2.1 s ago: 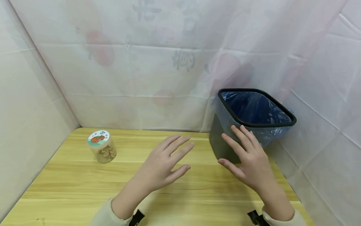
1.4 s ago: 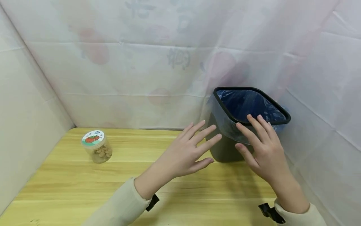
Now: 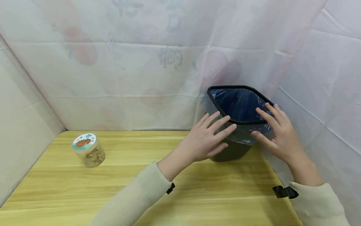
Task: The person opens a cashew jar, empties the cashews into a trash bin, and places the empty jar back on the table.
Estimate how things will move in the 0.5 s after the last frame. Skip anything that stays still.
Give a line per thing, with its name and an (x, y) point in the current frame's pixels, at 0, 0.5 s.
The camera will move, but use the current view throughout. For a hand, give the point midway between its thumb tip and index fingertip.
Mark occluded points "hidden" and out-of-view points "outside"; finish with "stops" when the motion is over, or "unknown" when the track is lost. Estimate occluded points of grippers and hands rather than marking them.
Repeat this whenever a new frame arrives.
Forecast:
left hand: (238, 136) (243, 132)
right hand: (262, 123) (267, 115)

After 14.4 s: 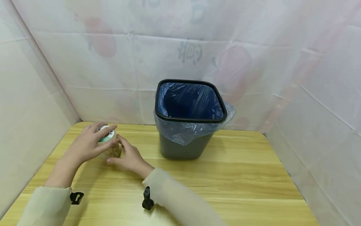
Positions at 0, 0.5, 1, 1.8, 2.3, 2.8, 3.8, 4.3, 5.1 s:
clear plastic cashew jar: (112, 148) (123, 152) (138, 160) (164, 167) (173, 167) (178, 169) (189, 165) stops
round jar lid with printed label: (105, 134) (118, 139) (133, 147) (161, 153) (169, 153) (172, 155) (174, 159) stops
left hand: (120, 135) (133, 142) (149, 151) (177, 158) (184, 157) (188, 161) (191, 163) stops
right hand: (115, 147) (128, 149) (144, 157) (166, 163) (174, 161) (178, 164) (186, 164) stops

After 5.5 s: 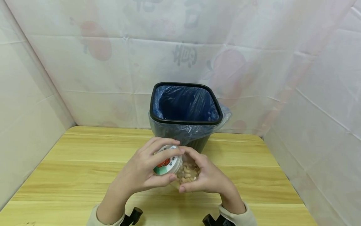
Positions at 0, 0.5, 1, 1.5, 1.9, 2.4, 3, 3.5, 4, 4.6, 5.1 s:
round jar lid with printed label: (167, 161) (167, 161) (166, 160) (165, 159) (165, 157) (162, 157) (161, 165) (160, 164) (160, 160) (160, 159) (160, 164)
left hand: (186, 164) (185, 162) (184, 159) (183, 158) (179, 151) (177, 151) (178, 166) (177, 166) (178, 159) (177, 157) (179, 164)
right hand: (181, 169) (181, 167) (179, 167) (176, 166) (175, 162) (176, 164) (180, 170) stops

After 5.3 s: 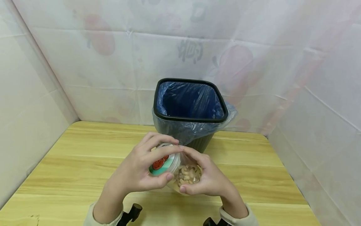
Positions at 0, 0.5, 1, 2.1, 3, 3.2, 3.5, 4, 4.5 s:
round jar lid with printed label: (164, 161) (162, 156) (162, 156) (164, 157) (163, 155) (165, 159) (165, 159) (162, 155) (162, 154)
left hand: (184, 162) (182, 154) (182, 153) (184, 157) (184, 154) (184, 159) (184, 160) (182, 152) (182, 153)

